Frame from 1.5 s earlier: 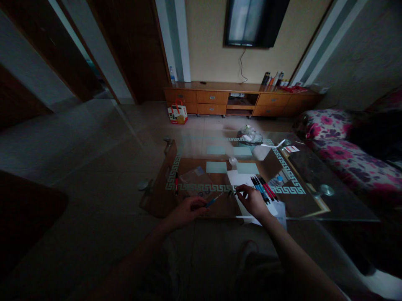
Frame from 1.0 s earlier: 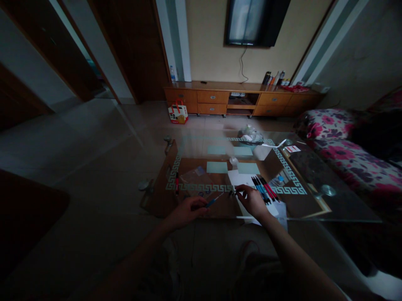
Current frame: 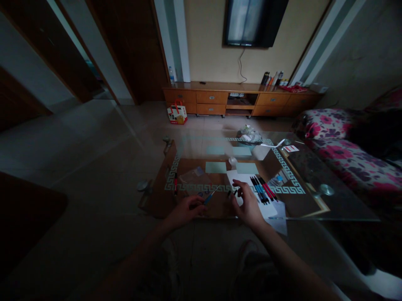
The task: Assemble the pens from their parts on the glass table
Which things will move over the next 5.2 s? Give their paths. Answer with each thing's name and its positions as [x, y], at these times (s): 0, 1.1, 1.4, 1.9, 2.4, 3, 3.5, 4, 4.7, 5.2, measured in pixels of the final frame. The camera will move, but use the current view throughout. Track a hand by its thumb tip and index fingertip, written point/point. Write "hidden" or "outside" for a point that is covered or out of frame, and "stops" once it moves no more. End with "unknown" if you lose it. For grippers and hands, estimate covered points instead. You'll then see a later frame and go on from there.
right hand: [234, 196]/[234, 181] [228, 207]/[224, 186] [235, 194]/[233, 182] [241, 188]/[241, 186] [241, 195]/[238, 193] [241, 196]/[237, 192] [243, 198]/[237, 190] [247, 189]/[246, 183] [220, 216]/[211, 198] [221, 216]/[212, 198]

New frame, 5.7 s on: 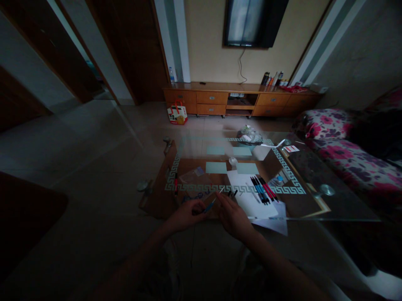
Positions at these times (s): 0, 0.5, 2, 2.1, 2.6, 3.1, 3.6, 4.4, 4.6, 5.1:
blue pen barrel: [207, 209] [205, 203] [209, 205] [209, 206] [209, 205] [209, 204] [209, 211] [213, 206] [212, 203] [209, 200]
thin white ink refill: [215, 199] [215, 194] [223, 191] [223, 192] stops
left hand: [208, 216]/[206, 212] [208, 213]/[209, 207] [210, 217]/[212, 208] [210, 217]/[212, 209] [209, 215]/[210, 210] [209, 214]/[210, 208] [209, 216]/[207, 208] [205, 204]/[203, 199] [205, 205]/[204, 199] [207, 208]/[207, 205]
right hand: [223, 212]/[217, 193] [226, 207]/[224, 187] [224, 208]/[218, 200] [224, 208]/[219, 203] [228, 208]/[222, 205] [226, 206]/[222, 203] [217, 207]/[215, 205] [221, 205]/[220, 202] [224, 202]/[222, 199] [222, 205]/[222, 199]

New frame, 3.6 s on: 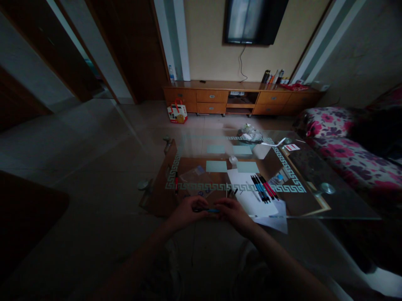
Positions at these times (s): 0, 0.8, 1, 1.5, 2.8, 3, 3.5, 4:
blue pen barrel: [209, 210] [213, 204] [213, 202] [210, 198] [212, 196] [212, 197] stops
left hand: [209, 214]/[208, 207] [205, 203]/[204, 197] [205, 204]/[205, 198] [207, 207]/[207, 203] [208, 210]/[218, 201] [208, 210]/[218, 201] [205, 214]/[210, 197] [201, 224]/[209, 200]
right hand: [217, 205]/[215, 203] [221, 204]/[220, 201] [224, 201]/[223, 198] [222, 204]/[222, 198] [222, 202]/[218, 201] [222, 202]/[217, 202] [220, 212]/[222, 214] [218, 217]/[223, 223]

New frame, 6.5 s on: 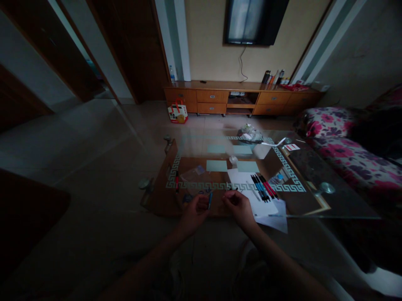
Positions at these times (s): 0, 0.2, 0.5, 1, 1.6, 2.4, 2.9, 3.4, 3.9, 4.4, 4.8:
blue pen barrel: [210, 199] [213, 206] [214, 206] [214, 207] [214, 207] [206, 202] [207, 199] stops
left hand: [209, 211]/[209, 200] [211, 215]/[213, 203] [211, 217]/[214, 204] [210, 218]/[216, 205] [211, 217]/[215, 205] [210, 208]/[207, 204] [210, 204]/[208, 200] stops
right hand: [225, 197]/[225, 197] [224, 197]/[224, 197] [224, 199]/[223, 198] [221, 201]/[221, 199] [222, 205]/[218, 202] [244, 192]/[243, 186] [242, 194]/[241, 189] [242, 196]/[241, 189] [243, 197]/[241, 193] [243, 194]/[242, 189] [227, 204]/[227, 207]

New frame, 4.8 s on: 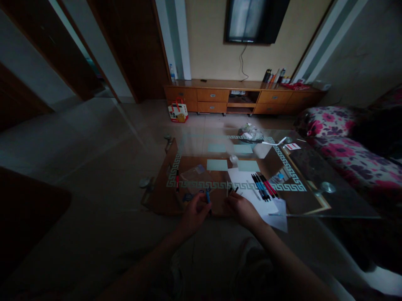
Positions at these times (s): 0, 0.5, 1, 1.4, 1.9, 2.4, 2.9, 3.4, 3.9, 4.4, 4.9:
blue pen barrel: [209, 196] [209, 198] [209, 198] [209, 198] [209, 198] [214, 205] [217, 208] [217, 208] [217, 208] [216, 210] [216, 213]
thin white ink refill: [227, 191] [226, 191] [222, 194] [222, 199] [226, 195] [227, 196] [227, 195] [224, 198] [222, 200] [221, 201] [220, 203]
left hand: [211, 203]/[210, 200] [211, 204]/[210, 199] [211, 204]/[210, 200] [211, 204]/[210, 200] [211, 204]/[210, 200] [215, 211]/[214, 205] [217, 214]/[217, 208] [216, 215]/[217, 207] [216, 214]/[218, 208] [216, 215]/[218, 208] [218, 218]/[219, 217]
right hand: [228, 204]/[227, 206] [229, 205]/[228, 209] [231, 203]/[228, 202] [233, 205]/[231, 204] [227, 203]/[224, 200] [232, 190]/[231, 193] [231, 190]/[229, 192] [227, 194]/[227, 192] [227, 194]/[226, 197] [225, 198]/[224, 200] [223, 201]/[221, 201]

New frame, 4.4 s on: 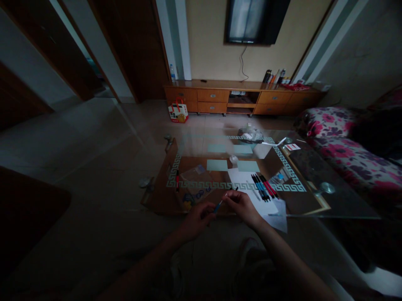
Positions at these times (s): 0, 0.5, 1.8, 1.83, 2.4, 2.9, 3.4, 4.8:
blue pen barrel: [216, 210] [216, 213] [215, 219] [215, 219] [215, 218] [214, 216] stops
left hand: [216, 215]/[217, 208] [218, 218]/[219, 217] [219, 223]/[217, 210] [219, 223]/[217, 209] [220, 222]/[220, 203] [218, 218]/[217, 200] stops
right hand: [225, 198]/[224, 200] [222, 201]/[221, 201] [218, 206]/[217, 209] [217, 206]/[217, 209] [217, 209]/[216, 212] [220, 203]/[220, 203] [247, 191]/[245, 188] [243, 195]/[245, 193]

